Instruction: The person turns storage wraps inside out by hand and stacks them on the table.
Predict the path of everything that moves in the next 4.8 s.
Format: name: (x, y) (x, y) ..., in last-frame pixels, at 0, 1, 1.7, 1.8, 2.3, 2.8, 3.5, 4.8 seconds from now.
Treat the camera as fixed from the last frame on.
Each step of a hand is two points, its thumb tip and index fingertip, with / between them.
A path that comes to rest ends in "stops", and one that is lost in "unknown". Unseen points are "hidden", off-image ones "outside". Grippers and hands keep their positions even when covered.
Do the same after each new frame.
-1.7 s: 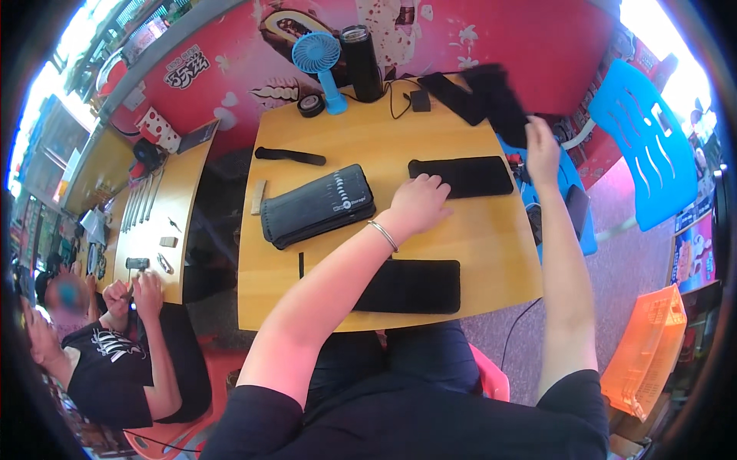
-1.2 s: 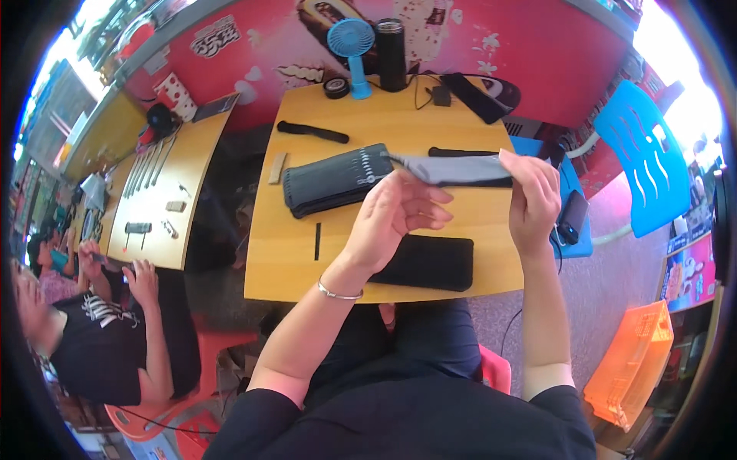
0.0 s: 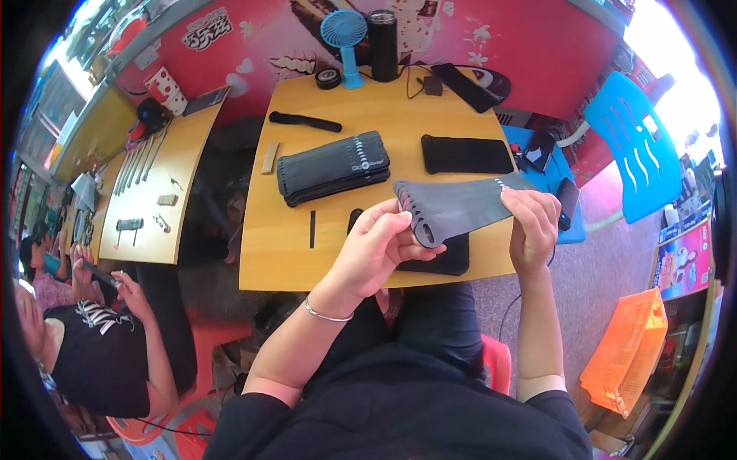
gray printed storage wrap: (461, 205) (468, 147) (465, 153) stops
stack of black storage wraps: (428, 255) (428, 255) (428, 255) (428, 255) (428, 255) (408, 243) (408, 259) (411, 264)
left hand: (406, 209)/(431, 200) (428, 144)/(427, 149) (422, 149)/(419, 150) (421, 150)/(418, 150) (420, 212)/(412, 175) (365, 248)/(339, 220) (365, 268)/(347, 232) (367, 273)/(354, 250)
right hand: (515, 202)/(509, 194) (514, 148)/(518, 143) (510, 153)/(513, 149) (508, 155)/(511, 151) (506, 173)/(508, 165) (444, 258)/(477, 213) (448, 280)/(471, 248) (462, 271)/(475, 257)

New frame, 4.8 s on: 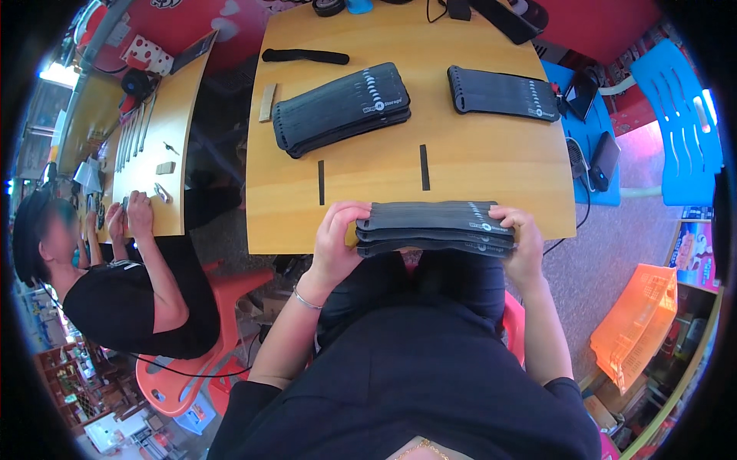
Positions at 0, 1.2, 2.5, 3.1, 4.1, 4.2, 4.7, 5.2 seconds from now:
stack of black storage wraps: (434, 228) (516, 85) (507, 141) (455, 197) (418, 197) stops
stack of gray printed storage wraps: (342, 108) (342, 108) (342, 108) (342, 108) (343, 111) (346, 111) (353, 95) (416, 172)
left hand: (385, 233)/(369, 211) (477, 55)/(446, 51) (466, 151)/(450, 110) (417, 212)/(404, 166) (283, 120)/(278, 129) (291, 117)/(281, 127) (280, 110)/(286, 118) (332, 166)/(332, 153)
right hand: (491, 233)/(508, 221) (566, 82)/(567, 77) (549, 167)/(566, 134) (502, 213)/(513, 176) (402, 74)/(422, 75) (389, 76)/(405, 86) (399, 56)/(416, 74) (494, 129)/(486, 139)

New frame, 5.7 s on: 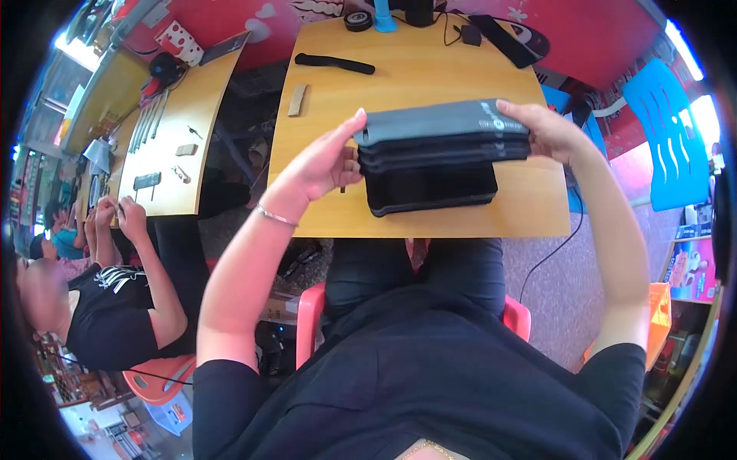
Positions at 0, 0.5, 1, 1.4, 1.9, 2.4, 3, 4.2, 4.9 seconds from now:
stack of gray printed storage wraps: (442, 136) (441, 105) (433, 146) (435, 144) (434, 151) (440, 160) (446, 157) (438, 130) (415, 93)
left hand: (363, 108)/(374, 133) (357, 74)/(371, 107) (354, 131)/(355, 135) (353, 128)/(356, 131) (348, 131)/(359, 142) (344, 137)/(359, 147) (351, 133)/(368, 159) (344, 119)/(370, 158) (317, 90)/(348, 111)
right hand: (498, 97)/(492, 120) (493, 67)/(496, 91) (492, 109)/(488, 125) (497, 105)/(490, 119) (497, 107)/(489, 128) (504, 105)/(494, 131) (507, 103)/(509, 129) (496, 71)/(497, 99) (470, 33)/(478, 57)

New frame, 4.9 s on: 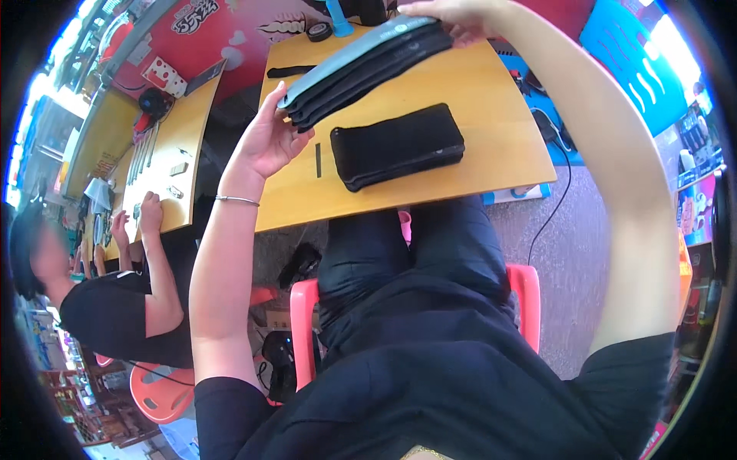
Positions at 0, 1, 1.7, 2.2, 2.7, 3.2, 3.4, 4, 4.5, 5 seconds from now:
stack of gray printed storage wraps: (365, 70) (379, 79) (383, 88) stops
left hand: (280, 82)/(310, 98) (327, 75)/(330, 86) (346, 114)/(332, 101) (358, 176)/(353, 145) (358, 177)/(354, 145) (358, 189)/(356, 147) (357, 191)/(357, 148) (351, 175)/(354, 140) stops
right hand: (403, 9)/(421, 31) (420, 49)/(424, 62) (434, 74)/(440, 63) (438, 153)/(430, 129) (436, 147)/(431, 132) (437, 148)/(432, 133) (437, 151)/(433, 132) (445, 158)/(429, 127) (444, 157)/(428, 126) unknown

